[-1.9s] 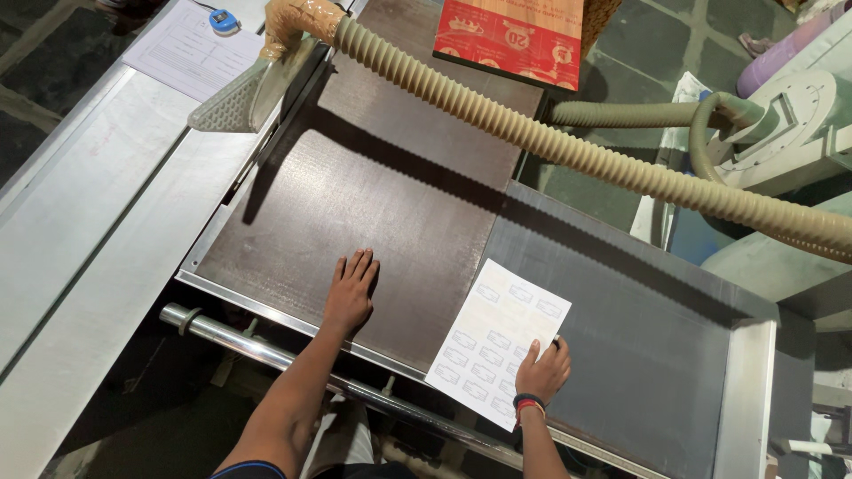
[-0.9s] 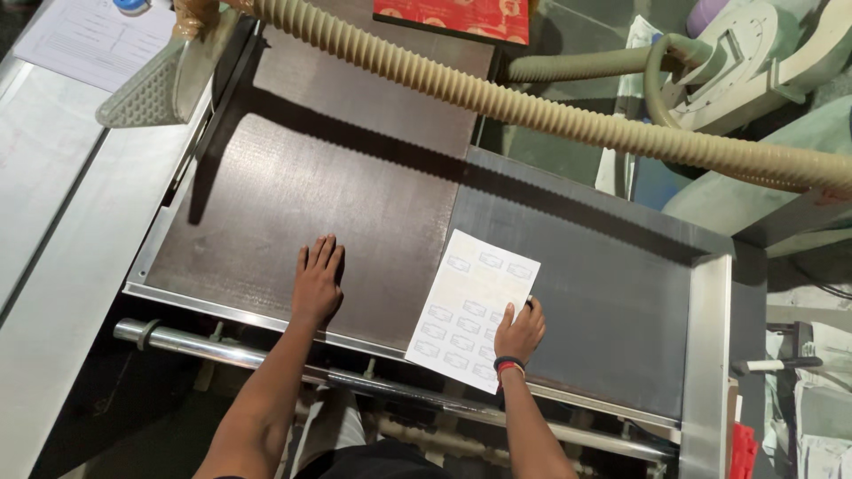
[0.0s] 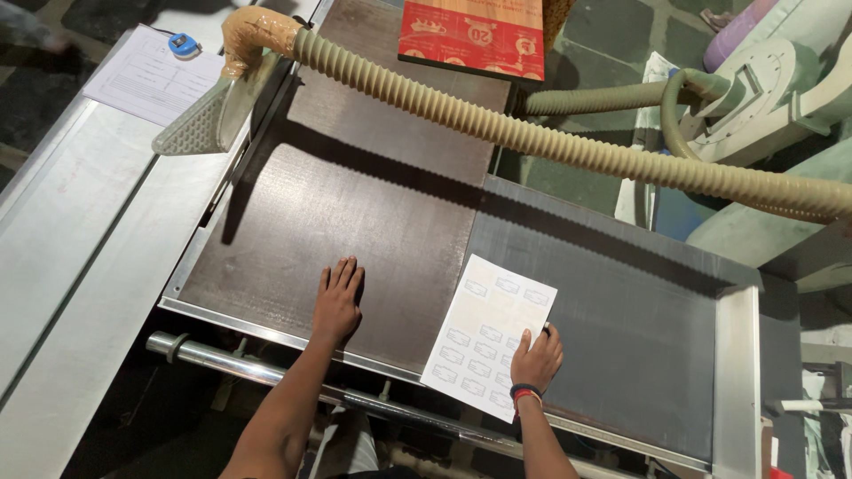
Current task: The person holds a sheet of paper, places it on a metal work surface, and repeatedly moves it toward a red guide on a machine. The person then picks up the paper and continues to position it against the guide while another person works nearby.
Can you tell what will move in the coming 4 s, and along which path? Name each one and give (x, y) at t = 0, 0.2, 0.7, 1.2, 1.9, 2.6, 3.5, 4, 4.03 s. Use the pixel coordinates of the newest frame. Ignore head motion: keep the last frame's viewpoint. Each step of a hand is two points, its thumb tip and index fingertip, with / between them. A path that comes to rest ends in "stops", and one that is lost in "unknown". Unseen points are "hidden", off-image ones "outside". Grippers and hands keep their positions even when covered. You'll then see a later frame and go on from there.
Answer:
white sheet of printed labels: (489, 337) (489, 337) (488, 337) (488, 337) (491, 337) (495, 351) outside outside outside
left hand: (352, 301)/(361, 264) (351, 301)/(361, 264) (351, 302)/(360, 264) (351, 301)/(361, 264) (354, 306)/(364, 265) (359, 323)/(370, 283) outside outside outside
right hand: (527, 332)/(538, 332) (526, 332)/(538, 332) (526, 332)/(537, 332) (527, 331)/(537, 332) (527, 334)/(544, 327) (540, 349)/(552, 345) outside outside outside

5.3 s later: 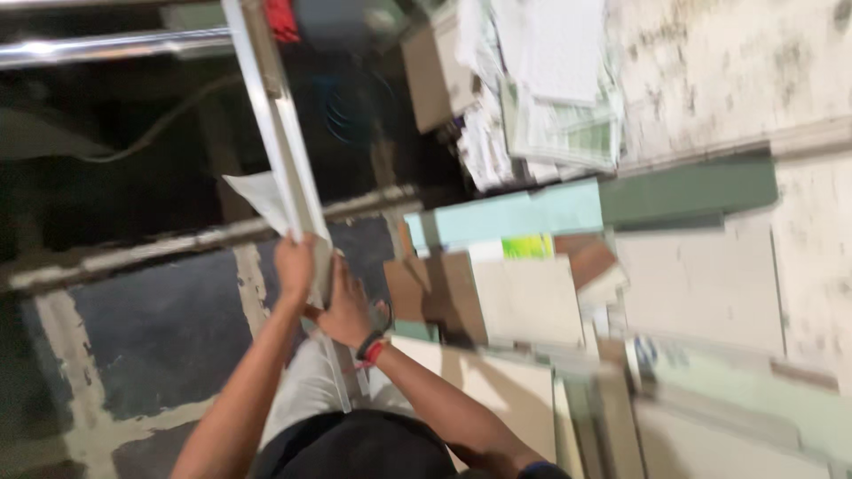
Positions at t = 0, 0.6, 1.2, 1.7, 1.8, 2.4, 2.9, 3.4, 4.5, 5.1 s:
white sheet of printed labels: (277, 213) (277, 198) (281, 188) (283, 188) (280, 190) (263, 188) (212, 30) (217, 47) (175, 20) (101, 44)
aluminium saw rip fence with grey base and red guide: (246, 13) (246, 13) (246, 13) (246, 13) (246, 13) (246, 13) (246, 13) (246, 13) outside outside
left hand: (311, 230)/(300, 227) (316, 216)/(306, 218) (321, 211)/(301, 209) (321, 212)/(301, 212) (322, 210)/(301, 210) (305, 185)/(290, 204) (268, 34)/(247, 62) (270, 47)/(247, 72) (246, 18)/(202, 37) (199, 18)/(140, 44)
right hand: (305, 309)/(342, 252) (359, 268)/(357, 244) outside/(366, 12) (354, 7)/(343, 32) (346, 17)/(340, 30) outside outside outside outside outside

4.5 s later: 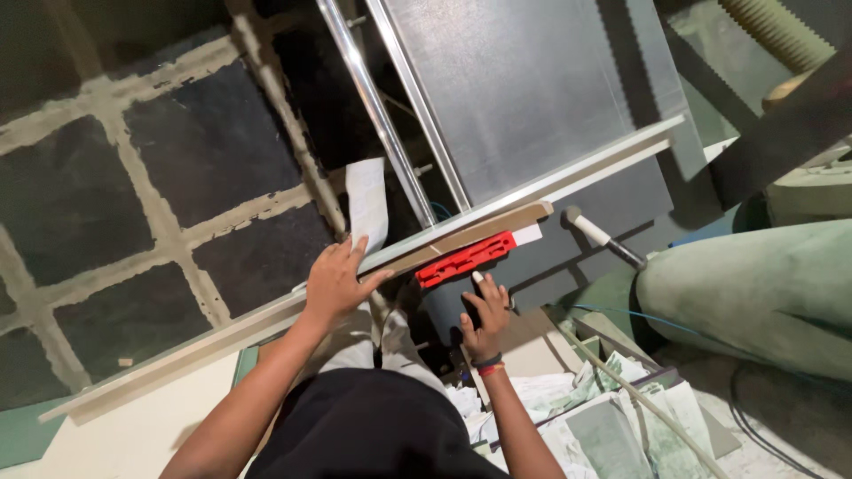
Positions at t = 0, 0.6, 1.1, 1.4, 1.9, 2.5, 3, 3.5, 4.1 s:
white sheet of printed labels: (367, 213) (327, 160) (279, 64) outside outside outside outside outside outside
aluminium saw rip fence with grey base and red guide: (473, 220) (460, 194) (420, 105) (392, 35) outside outside outside outside outside
left hand: (387, 270)/(361, 235) (372, 234)/(334, 192) (321, 133)/(284, 89) (281, 59)/(242, 12) outside outside outside outside outside
right hand: (462, 310)/(466, 293) (446, 278)/(452, 267) (405, 177)/(408, 168) (366, 104)/(370, 96) (329, 14)/(329, 6) outside outside outside outside

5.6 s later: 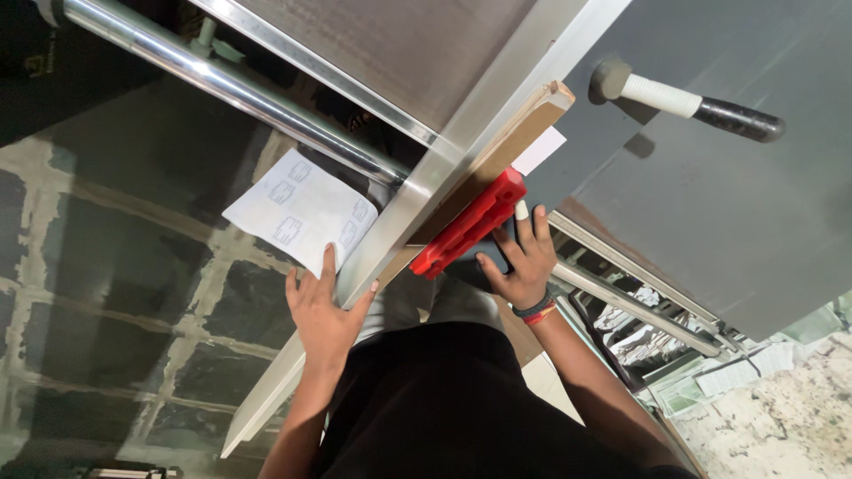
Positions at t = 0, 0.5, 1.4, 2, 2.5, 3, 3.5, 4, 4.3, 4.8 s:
right hand: (480, 252)/(497, 226) (481, 251)/(495, 226) (481, 249)/(495, 224) (510, 246)/(513, 230) outside outside outside (438, 315)/(429, 269) (518, 224)/(554, 190) (518, 225)/(552, 189)

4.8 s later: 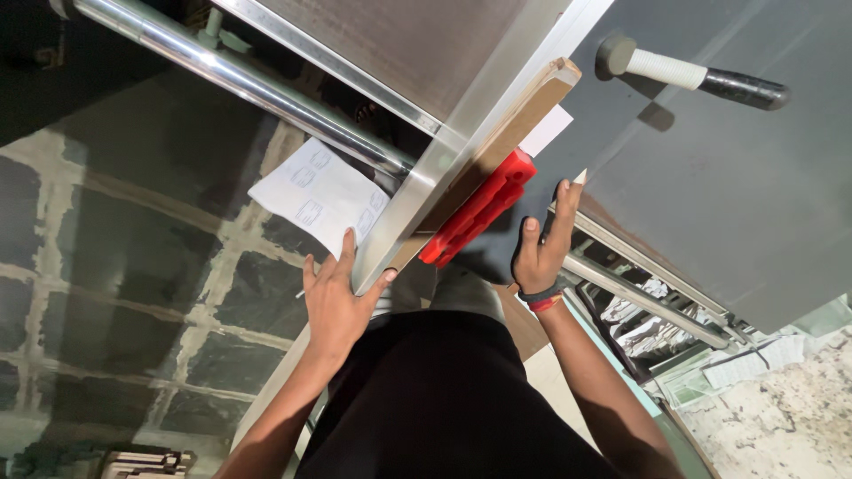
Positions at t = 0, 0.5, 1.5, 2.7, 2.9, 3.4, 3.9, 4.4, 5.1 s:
white sheet of printed labels: (322, 198) (321, 199) (319, 197) (331, 193) (321, 193) (331, 196) (331, 197) (356, 227) (388, 260)
left hand: (395, 272)/(344, 231) (395, 274)/(345, 233) (392, 273)/(344, 231) (349, 245)/(342, 221) (328, 223)/(328, 204) (330, 228)/(336, 206) (328, 235)/(339, 212) (344, 264)/(365, 257) (356, 280)/(372, 278)
right hand: (532, 217)/(566, 182) (529, 217)/(563, 185) (529, 215)/(562, 185) (561, 231)/(586, 194) (588, 250)/(590, 200) (587, 253)/(583, 198) (578, 263)/(558, 242) (492, 201)/(467, 202) (500, 181)/(478, 178)

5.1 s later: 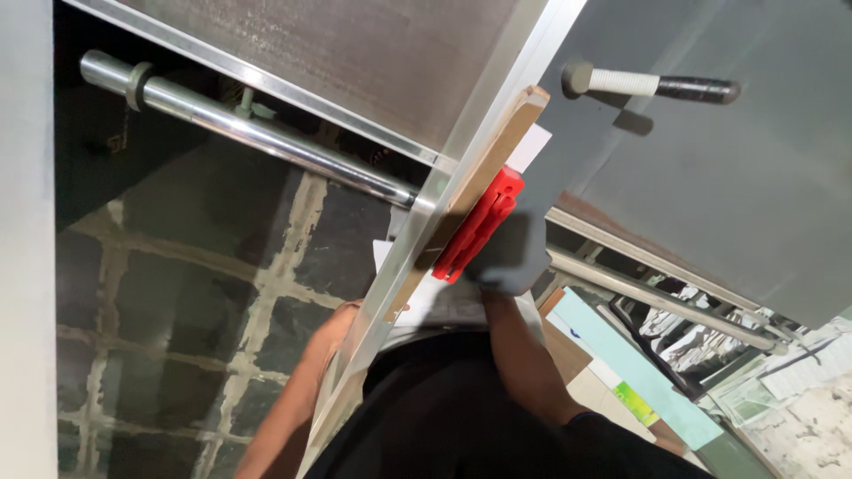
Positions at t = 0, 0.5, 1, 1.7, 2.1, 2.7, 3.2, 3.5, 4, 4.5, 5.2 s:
white sheet of printed labels: (410, 286) (410, 285) (305, 255) (409, 465) outside outside outside outside outside (280, 452) (238, 428)
left hand: (382, 307)/(397, 305) (377, 304)/(391, 301) (318, 281)/(318, 262) outside outside outside (299, 457)/(310, 450) outside/(234, 471) (221, 458)/(229, 451) (185, 472)/(197, 469) outside
right hand: (508, 202)/(488, 201) (505, 209)/(488, 207) (483, 221)/(475, 228) (494, 400)/(465, 348) (477, 472)/(458, 436) outside/(338, 469) outside/(343, 478) outside/(292, 466) outside/(282, 460) outside/(320, 451) (257, 442)/(271, 428)

